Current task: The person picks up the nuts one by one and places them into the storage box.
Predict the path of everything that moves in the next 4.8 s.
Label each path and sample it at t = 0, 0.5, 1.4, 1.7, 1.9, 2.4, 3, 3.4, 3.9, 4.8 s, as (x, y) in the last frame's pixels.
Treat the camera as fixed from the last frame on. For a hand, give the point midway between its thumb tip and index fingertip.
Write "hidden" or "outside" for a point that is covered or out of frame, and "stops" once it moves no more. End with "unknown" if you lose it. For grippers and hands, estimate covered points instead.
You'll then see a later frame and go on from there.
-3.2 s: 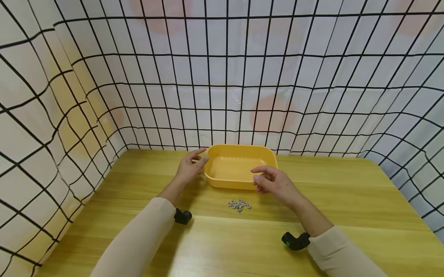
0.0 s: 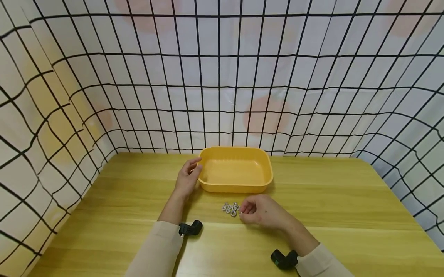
small silver nut: (241, 213) (243, 199) (241, 171) (241, 170) (240, 169) (238, 166) (239, 165) (244, 170) stops
right hand: (243, 216) (244, 200) (244, 174) (243, 173) (243, 172) (242, 168) (243, 165) (241, 160) (242, 164) (241, 193)

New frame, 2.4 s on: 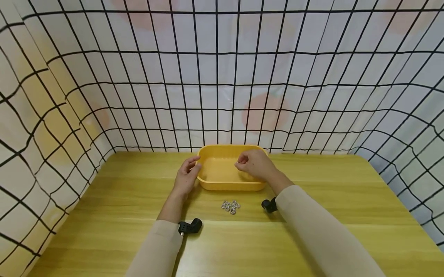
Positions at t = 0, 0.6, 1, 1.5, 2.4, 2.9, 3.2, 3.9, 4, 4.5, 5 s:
right hand: (240, 166) (242, 163) (240, 158) (241, 162) (240, 191) (241, 202) (241, 206) (241, 209) (241, 209) (242, 207) (241, 200)

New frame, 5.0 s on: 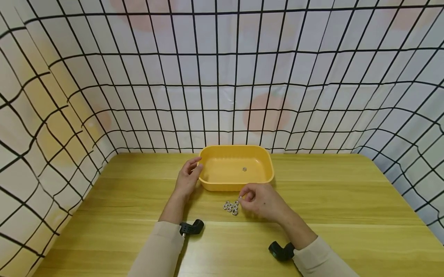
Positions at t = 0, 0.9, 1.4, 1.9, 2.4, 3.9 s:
small silver nut: (240, 198) (243, 177) (243, 168) (241, 160) (239, 160) (241, 167)
right hand: (243, 201) (245, 178) (246, 170) (243, 161) (241, 160) (237, 158)

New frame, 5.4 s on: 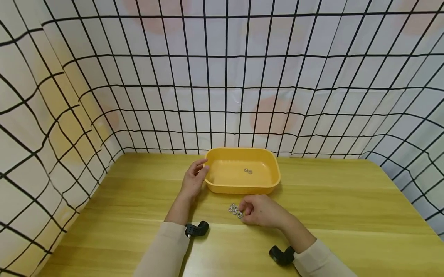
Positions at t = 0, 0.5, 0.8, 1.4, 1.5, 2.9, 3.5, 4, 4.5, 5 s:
small silver nut: (240, 216) (240, 216) (237, 216) (238, 217) (238, 217) (251, 200) (253, 194) (256, 184) (252, 173) (247, 170)
right hand: (244, 215) (244, 217) (243, 217) (241, 218) (241, 218) (255, 203) (256, 198) (259, 188) (256, 176) (252, 172)

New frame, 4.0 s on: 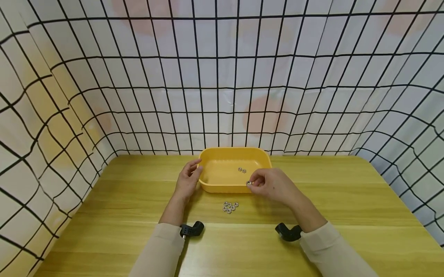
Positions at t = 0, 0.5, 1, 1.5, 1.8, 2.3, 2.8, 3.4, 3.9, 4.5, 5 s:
small silver nut: (249, 183) (245, 172) (241, 169) (237, 167) (238, 168) (239, 171) stops
right hand: (253, 187) (249, 175) (245, 171) (240, 169) (241, 169) (242, 170) (237, 171) (238, 188) (242, 204) (240, 208) (239, 210)

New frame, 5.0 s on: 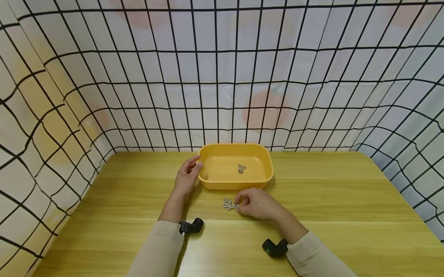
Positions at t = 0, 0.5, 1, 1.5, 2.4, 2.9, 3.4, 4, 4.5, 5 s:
small silver nut: (237, 205) (236, 205) (237, 204) (236, 204) (237, 206) (240, 202) (242, 195) (247, 189) (249, 177) (244, 163)
right hand: (239, 208) (237, 207) (240, 207) (240, 207) (240, 208) (242, 204) (246, 198) (250, 193) (252, 179) (248, 165)

